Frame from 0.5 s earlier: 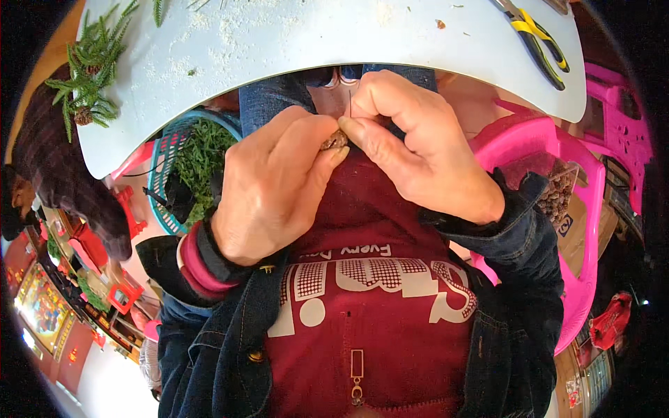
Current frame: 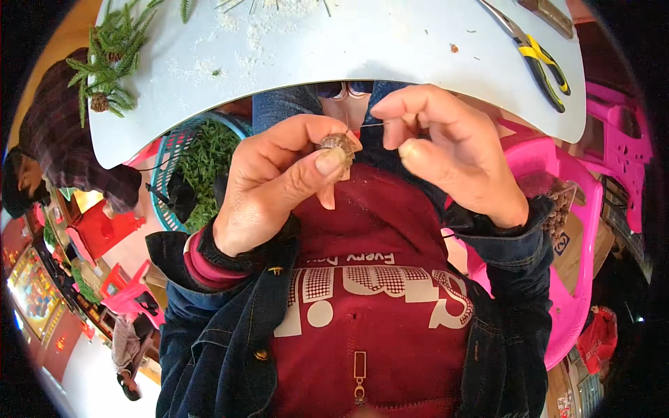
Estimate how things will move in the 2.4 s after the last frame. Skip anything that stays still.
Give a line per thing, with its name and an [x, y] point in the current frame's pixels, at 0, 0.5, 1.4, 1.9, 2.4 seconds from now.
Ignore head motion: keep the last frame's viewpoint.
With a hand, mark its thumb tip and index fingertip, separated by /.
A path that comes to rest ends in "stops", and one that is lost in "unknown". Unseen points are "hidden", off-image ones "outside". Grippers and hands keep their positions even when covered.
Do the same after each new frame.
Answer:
small brown pine cone: [337, 147] [346, 156] [343, 147] [339, 128] [330, 100]
thin green wire: [365, 125] [339, 125] [340, 99] [342, 67] [321, 35]
left hand: [334, 151]/[352, 138] [325, 130]/[349, 119] [337, 124]/[349, 113] [340, 86]/[349, 88] [320, 47]/[333, 52]
right hand: [400, 145]/[380, 122] [366, 131]/[366, 131] [360, 119]/[369, 122] [368, 93]/[380, 99] [358, 55]/[362, 67]

